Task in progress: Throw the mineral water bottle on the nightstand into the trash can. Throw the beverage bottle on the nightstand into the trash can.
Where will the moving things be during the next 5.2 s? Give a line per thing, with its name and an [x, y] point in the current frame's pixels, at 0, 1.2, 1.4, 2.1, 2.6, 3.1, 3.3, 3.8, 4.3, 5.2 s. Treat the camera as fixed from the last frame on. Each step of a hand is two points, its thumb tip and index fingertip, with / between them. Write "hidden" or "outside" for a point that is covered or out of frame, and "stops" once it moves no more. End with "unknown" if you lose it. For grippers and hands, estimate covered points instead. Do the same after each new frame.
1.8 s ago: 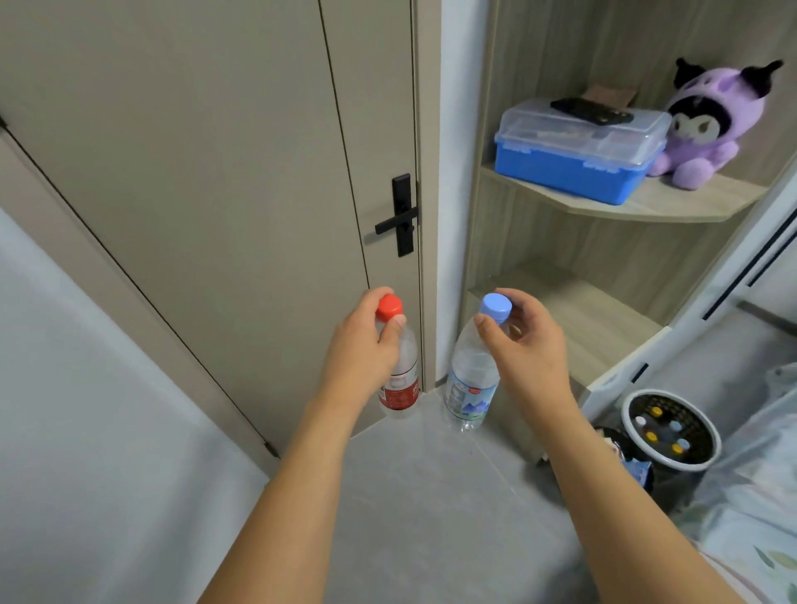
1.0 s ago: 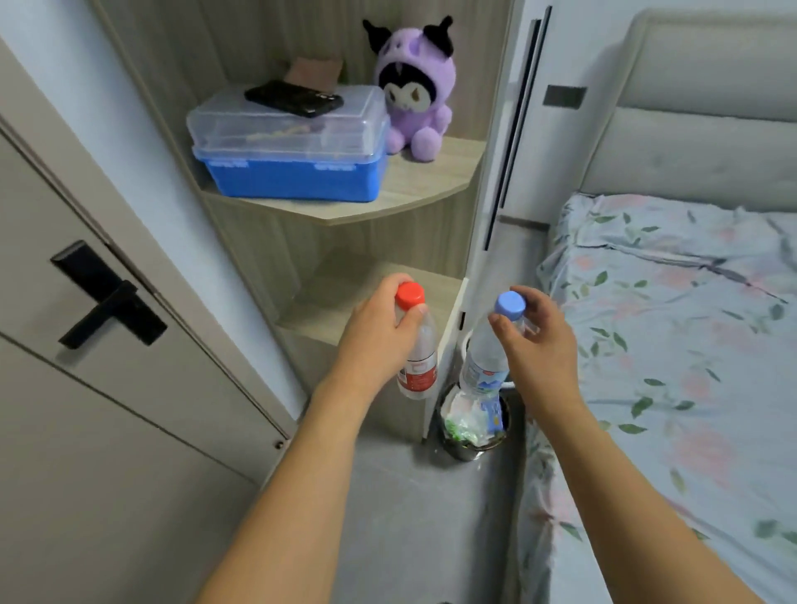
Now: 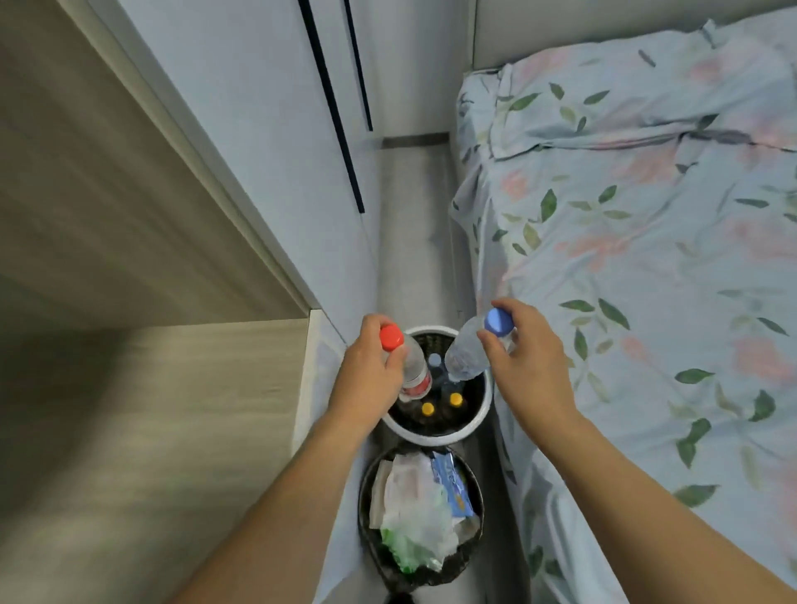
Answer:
clear water bottle with red cap and red label: [410, 369] [430, 391] [431, 394] [432, 394] [433, 393] [463, 404] [494, 416] hidden hidden hidden
clear water bottle with light blue cap and picture label: [472, 349] [456, 363] [457, 368] [457, 382] [460, 384] [488, 391] [488, 391] hidden hidden hidden
left hand: [400, 344]/[395, 325] [426, 391]/[430, 382] [426, 393]/[430, 382] [428, 394]/[428, 385] [430, 385]/[428, 378] [487, 332]/[487, 309] [582, 257]/[576, 218] unknown
right hand: [487, 330]/[494, 301] [463, 363]/[465, 347] [466, 368]/[466, 352] [464, 378]/[462, 367] [466, 385]/[471, 363] [552, 344]/[562, 304] [736, 286]/[761, 219] unknown

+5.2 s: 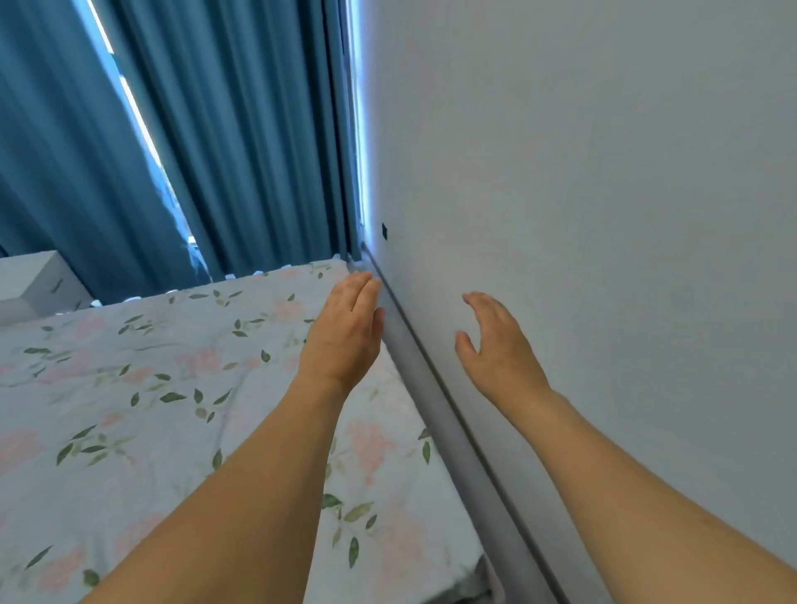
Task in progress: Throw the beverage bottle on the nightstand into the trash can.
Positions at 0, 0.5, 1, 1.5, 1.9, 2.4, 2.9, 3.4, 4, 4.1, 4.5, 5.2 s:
left hand: [377, 311]/[372, 282] [524, 285]/[516, 260] [510, 248]/[497, 226] [475, 217]/[466, 199] [442, 193]/[434, 178] [426, 181]/[420, 169] [400, 162]/[394, 152] [380, 138]/[373, 128] [359, 124]/[353, 116] [356, 126]/[350, 117] [347, 115]/[341, 108] [332, 96]/[326, 89]
right hand: [462, 329]/[466, 291] [607, 305]/[608, 271] [573, 253]/[572, 225] [529, 213]/[524, 190] [485, 187]/[480, 168] [459, 181]/[456, 163] [429, 164]/[424, 148] [404, 139]/[401, 125] [385, 125]/[381, 114] [381, 124]/[377, 113] [368, 115]/[366, 105] [348, 101]/[345, 93]

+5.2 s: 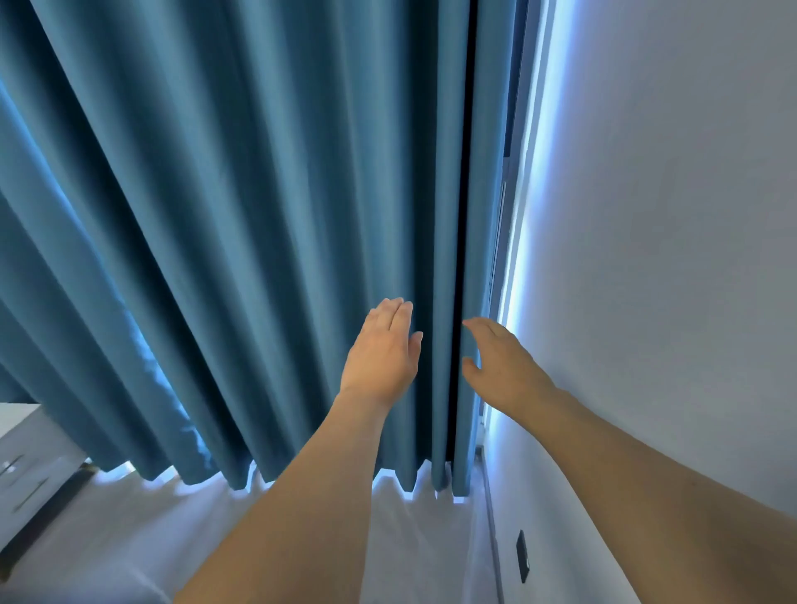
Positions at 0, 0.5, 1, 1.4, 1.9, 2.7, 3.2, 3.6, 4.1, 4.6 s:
left hand: [415, 331]/[403, 301] [381, 276]/[374, 257] [257, 273]/[244, 260] [146, 302]/[128, 293] [13, 321]/outside outside outside outside outside outside
right hand: [468, 354]/[466, 318] [417, 291]/[415, 268] [296, 273]/[288, 255] [194, 285]/[178, 271] [66, 299]/[46, 290] outside outside outside outside outside

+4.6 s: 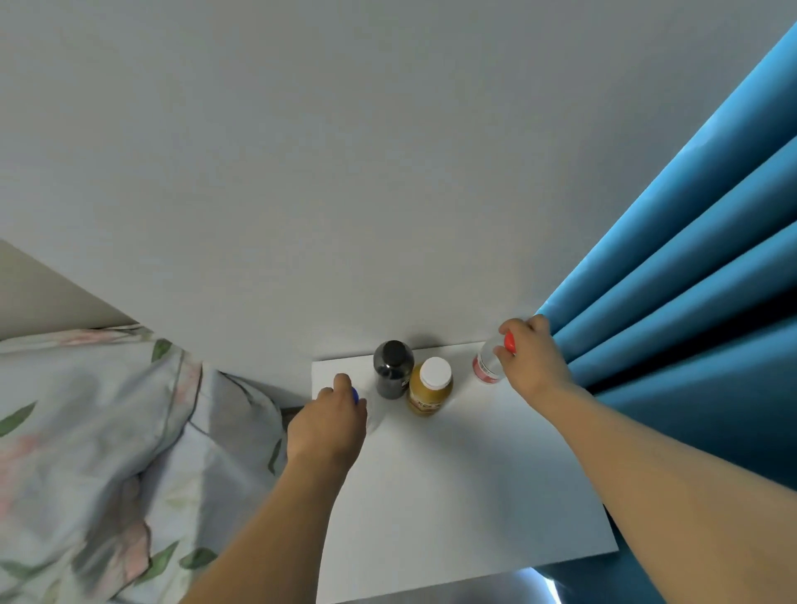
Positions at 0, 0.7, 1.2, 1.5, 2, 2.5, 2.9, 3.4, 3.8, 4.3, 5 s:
small water bottle with dark blue cap and blue label: [359, 406] outside hidden hidden hidden hidden hidden hidden hidden hidden hidden
clear water bottle with red cap and red label: [493, 359] [399, 497] outside hidden hidden hidden hidden hidden hidden hidden hidden
left hand: [354, 393]/[343, 397] [45, 579]/[12, 588] unknown
right hand: [501, 346]/[501, 334] [400, 506]/[394, 448] unknown

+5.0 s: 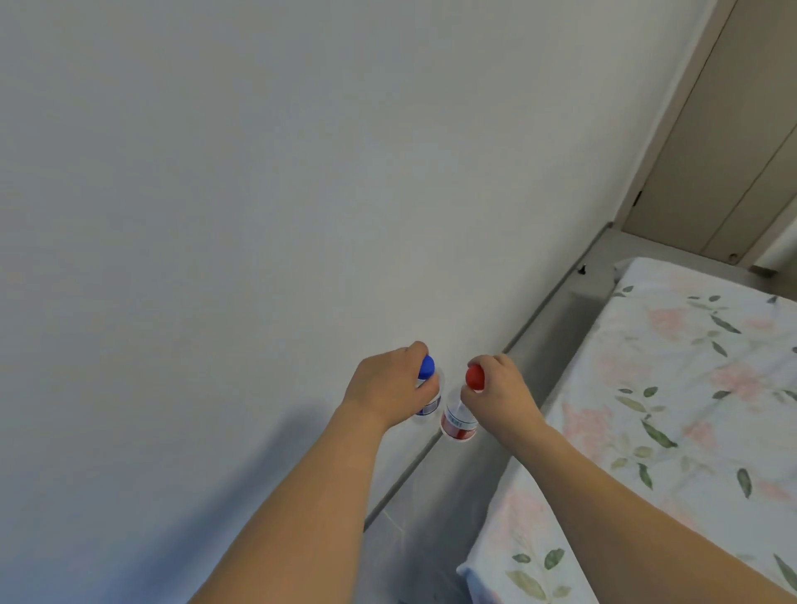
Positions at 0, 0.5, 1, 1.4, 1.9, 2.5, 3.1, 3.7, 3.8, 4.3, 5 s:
small water bottle with dark blue cap and blue label: [427, 390] [488, 319] [529, 263] [577, 229] [614, 182] [633, 152] [660, 132] [683, 118] [689, 112] [712, 96] [752, 91]
clear water bottle with red cap and red label: [461, 410] [521, 348] [561, 274] [611, 236] [656, 184] [676, 150] [704, 128] [732, 108] [740, 103] [761, 83] [795, 82]
left hand: [433, 369]/[420, 362] [498, 302]/[491, 297] [538, 248]/[534, 245] [584, 217]/[583, 211] [625, 169]/[621, 166] [640, 142]/[637, 139] [667, 122]/[662, 121] [690, 109]/[686, 108] [696, 104]/[691, 103] [718, 91]/[715, 88] [759, 85]/[756, 84]
right hand: [468, 383]/[468, 367] [535, 328]/[540, 318] [575, 260]/[581, 252] [621, 223]/[632, 214] [665, 172]/[679, 164] [686, 137]/[693, 133] [715, 116]/[720, 114] [746, 94]/[749, 94] [752, 91]/[755, 91] [773, 73]/[777, 72] outside

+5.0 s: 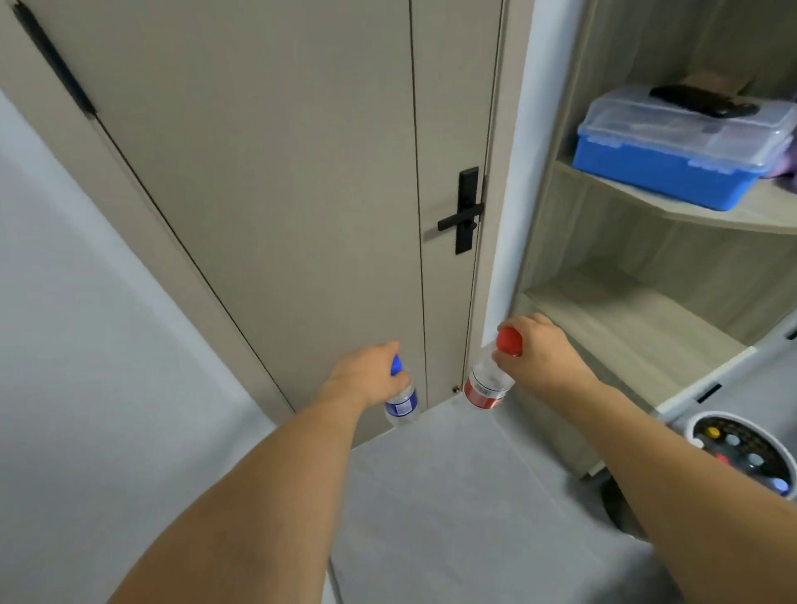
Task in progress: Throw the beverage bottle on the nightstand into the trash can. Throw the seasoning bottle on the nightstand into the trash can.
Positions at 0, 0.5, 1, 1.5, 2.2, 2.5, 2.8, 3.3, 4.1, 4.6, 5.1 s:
small water bottle with dark blue cap and blue label: [400, 394] [578, 355] [774, 338] outside [753, 447] [752, 445] [747, 446] [744, 446] hidden hidden hidden
clear water bottle with red cap and red label: [491, 376] [681, 380] outside outside [775, 456] [774, 457] [767, 458] [756, 460] outside hidden hidden
left hand: [400, 372]/[389, 367] [585, 337]/[575, 325] [782, 325]/[771, 314] outside [748, 437]/[748, 433] [747, 433]/[746, 427] [733, 435]/[741, 431] [731, 434]/[739, 432] outside outside unknown
right hand: [499, 351]/[498, 336] [698, 358]/[702, 343] outside outside [785, 461]/[794, 459] [796, 470]/outside [788, 473]/[796, 470] [781, 469]/[795, 460] outside outside unknown

